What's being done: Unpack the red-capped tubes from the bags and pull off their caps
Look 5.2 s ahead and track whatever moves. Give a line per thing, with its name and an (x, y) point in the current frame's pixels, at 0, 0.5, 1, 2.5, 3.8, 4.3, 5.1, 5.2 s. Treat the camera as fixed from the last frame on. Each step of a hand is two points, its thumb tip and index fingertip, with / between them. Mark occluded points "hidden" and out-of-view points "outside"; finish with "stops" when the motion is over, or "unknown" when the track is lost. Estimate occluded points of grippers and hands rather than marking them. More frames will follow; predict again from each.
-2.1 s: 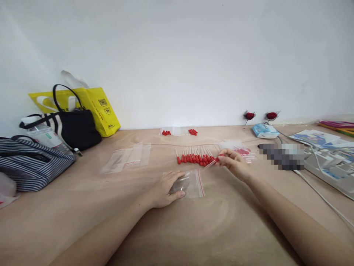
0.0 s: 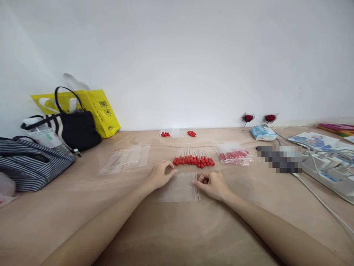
clear zip bag: (178, 188) (169, 184) (118, 166) (115, 168) stops
clear zip bag: (233, 152) (233, 152) (231, 154) (173, 181) (174, 187) (174, 187) (174, 191) (175, 191)
left hand: (176, 170)/(173, 170) (163, 169)/(162, 173) (111, 164)/(108, 165) (179, 198)/(184, 177) (186, 180)/(190, 185) stops
right hand: (193, 182)/(201, 187) (192, 189)/(190, 182) (226, 154)/(226, 155) (190, 175)/(193, 168) (195, 187)/(191, 189) (192, 186)/(189, 187) (195, 185)/(197, 190) (195, 185)/(198, 191)

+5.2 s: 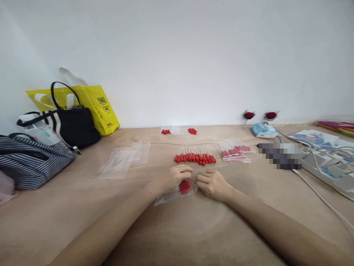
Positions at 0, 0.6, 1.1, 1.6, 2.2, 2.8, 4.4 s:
red-capped tubes: hidden hidden hidden hidden (188, 189) (191, 187) (194, 167)
left hand: (187, 177)/(192, 183) (182, 196)/(186, 174) (182, 193)/(186, 175) (183, 195)/(187, 176) (182, 197)/(188, 179) (182, 197)/(188, 181) (196, 164)/(198, 167)
right hand: (197, 182)/(199, 187) (196, 183)/(192, 185) (191, 185)/(190, 183) (191, 190)/(191, 181) (192, 191)/(195, 188) (196, 194)/(194, 189) (200, 178)/(194, 172)

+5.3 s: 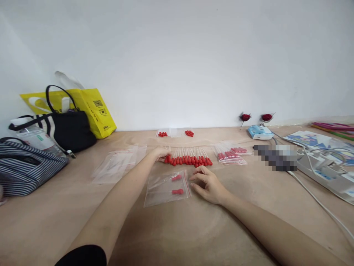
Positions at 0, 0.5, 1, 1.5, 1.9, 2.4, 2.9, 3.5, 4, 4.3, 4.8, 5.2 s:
clear zip bag: (167, 188) (167, 188) (167, 188) (173, 186) (177, 188) (175, 187) (174, 188) (174, 190) (172, 189) stops
red-capped tubes: (173, 185) (173, 185) (173, 185) (175, 185) (181, 187) (180, 187) (181, 190) (190, 185) (211, 161) (187, 171) (179, 157) (178, 157)
right hand: (194, 186)/(190, 182) (194, 187)/(190, 184) (194, 188)/(190, 186) (191, 187)/(187, 188) (189, 189)/(189, 189) (186, 197)/(183, 183) (184, 199)/(185, 190) (198, 191)/(191, 185) (219, 163)/(219, 161) (194, 182)/(194, 177) (197, 181)/(193, 178) (197, 183)/(193, 181)

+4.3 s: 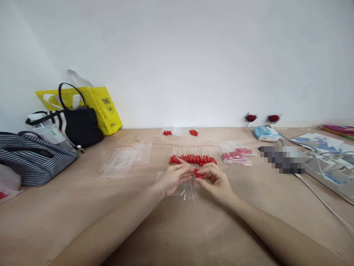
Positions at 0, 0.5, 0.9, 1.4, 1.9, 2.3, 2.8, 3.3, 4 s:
clear zip bag: (178, 187) (178, 187) (178, 187) (178, 187) (179, 186) (176, 190) (125, 167) (118, 168) (121, 170)
clear zip bag: (237, 151) (237, 151) (237, 151) (237, 151) (237, 151) (237, 151) (234, 152) (233, 153) (206, 161)
red-capped tubes: (192, 169) (183, 155) stops
left hand: (190, 168)/(192, 170) (186, 146)/(185, 146) unknown
right hand: (198, 180)/(199, 175) (201, 179)/(198, 176) (201, 181)/(197, 179) (201, 183)/(197, 182) (196, 188)/(189, 179) (202, 179)/(198, 176) (237, 151)/(242, 151) (245, 151)/(242, 154) (223, 157)/(218, 156)

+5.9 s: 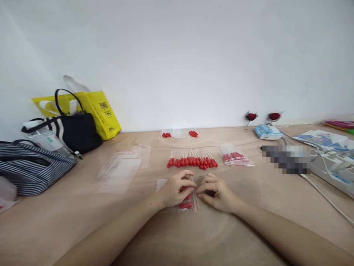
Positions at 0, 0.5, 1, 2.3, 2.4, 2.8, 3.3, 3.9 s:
clear zip bag: (178, 196) (177, 196) (177, 196) (178, 194) (178, 194) (177, 196) (179, 194) (185, 191)
left hand: (193, 189)/(198, 190) (193, 189)/(199, 188) (193, 189)/(199, 189) (190, 184)/(194, 190) (190, 183)/(194, 189) (192, 186)/(193, 190) (187, 180)/(191, 184) (186, 200)/(190, 181)
right hand: (200, 195)/(196, 196) (200, 196)/(196, 198) (199, 195)/(195, 196) (198, 195)/(199, 197) (197, 194)/(197, 195) (197, 189)/(198, 193) (201, 188)/(202, 191) (198, 193)/(194, 183)

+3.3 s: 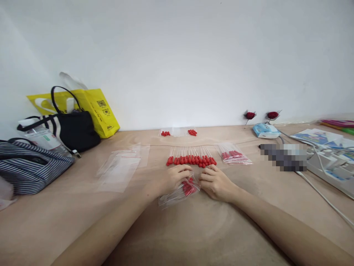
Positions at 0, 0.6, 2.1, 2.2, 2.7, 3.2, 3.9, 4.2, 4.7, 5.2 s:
clear zip bag: (179, 191) (184, 188) stops
red-capped tubes: hidden (189, 187) (198, 182) (203, 178) (205, 176) (228, 149) (217, 159) stops
left hand: (187, 178)/(190, 182) (185, 197)/(189, 179) stops
right hand: (200, 186)/(201, 189) (197, 190)/(193, 181) (200, 187)/(202, 181) (207, 181)/(207, 175) (208, 176)/(209, 172) (232, 149)/(236, 149) (223, 163)/(214, 159) (218, 169)/(215, 167) (198, 189)/(196, 183) (195, 195)/(197, 188)

